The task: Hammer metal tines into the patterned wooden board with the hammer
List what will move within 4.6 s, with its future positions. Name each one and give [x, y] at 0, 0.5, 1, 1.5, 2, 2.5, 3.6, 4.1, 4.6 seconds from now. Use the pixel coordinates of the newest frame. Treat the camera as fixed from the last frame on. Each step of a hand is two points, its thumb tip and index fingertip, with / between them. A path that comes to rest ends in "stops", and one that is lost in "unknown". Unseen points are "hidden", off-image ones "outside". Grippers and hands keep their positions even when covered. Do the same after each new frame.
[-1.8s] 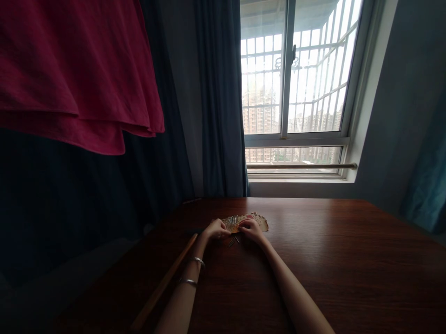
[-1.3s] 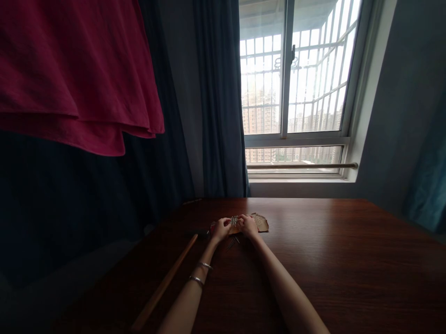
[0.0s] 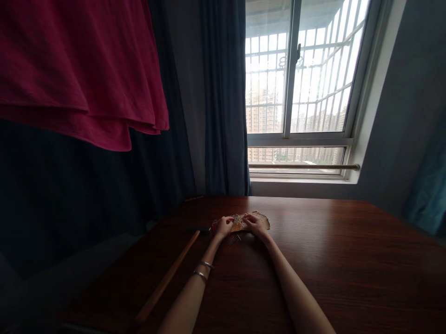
bunch of metal tines: [237, 220] [237, 220] [236, 220] [236, 220] [234, 227] [235, 220] [236, 220] [236, 220] [233, 231]
left hand: [231, 222]/[234, 219] [231, 222]/[234, 220] [234, 220]/[235, 218] [234, 218]/[234, 217] [234, 238]/[232, 238] [233, 220]/[233, 219] [235, 216]/[235, 216] [235, 215]/[234, 214] [236, 229]/[234, 229]
right hand: [243, 219]/[242, 220] [241, 233]/[239, 233] [244, 230]/[239, 220] stops

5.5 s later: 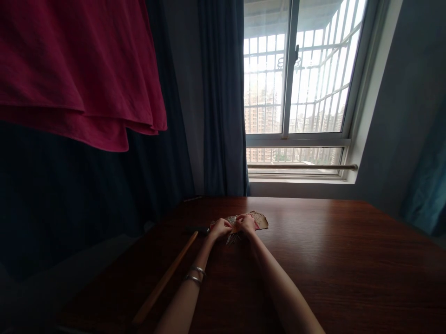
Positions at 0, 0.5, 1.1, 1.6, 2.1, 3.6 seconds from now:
right hand: [237, 221]/[235, 220] [237, 219]/[238, 219] [239, 212]/[240, 215] unknown

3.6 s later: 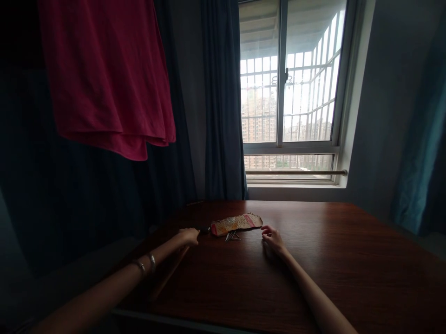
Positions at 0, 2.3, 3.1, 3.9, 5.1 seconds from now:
patterned wooden board: [236, 224] [240, 221] [262, 224] [278, 245] [279, 246]
right hand: [264, 235]/[261, 231] [265, 237]/[261, 237] [295, 220]/[289, 220] [286, 235]/[284, 232] [284, 235]/[285, 235]

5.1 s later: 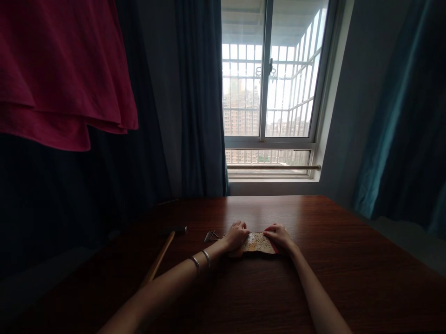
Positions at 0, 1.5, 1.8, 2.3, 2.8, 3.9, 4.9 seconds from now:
metal tine: hidden hidden hidden hidden [209, 231] [253, 228] [253, 230]
right hand: [265, 232]/[265, 232] [290, 224]/[289, 230] stops

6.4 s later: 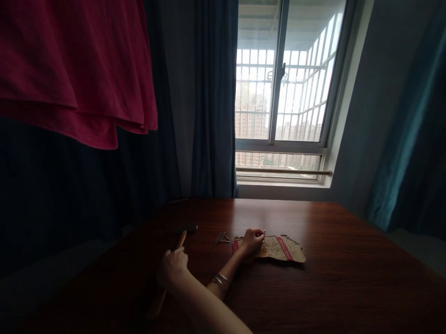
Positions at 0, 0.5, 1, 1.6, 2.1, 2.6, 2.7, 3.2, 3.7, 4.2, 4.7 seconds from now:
wooden-handled hammer: [170, 267] [196, 240] [278, 230] [299, 247] [298, 253] [295, 256] stops
right hand: [149, 276]/[167, 255] [186, 244]/[193, 231] [266, 218]/[267, 219] [287, 236]/[285, 235] [285, 240]/[282, 238] [282, 242]/[278, 238] stops

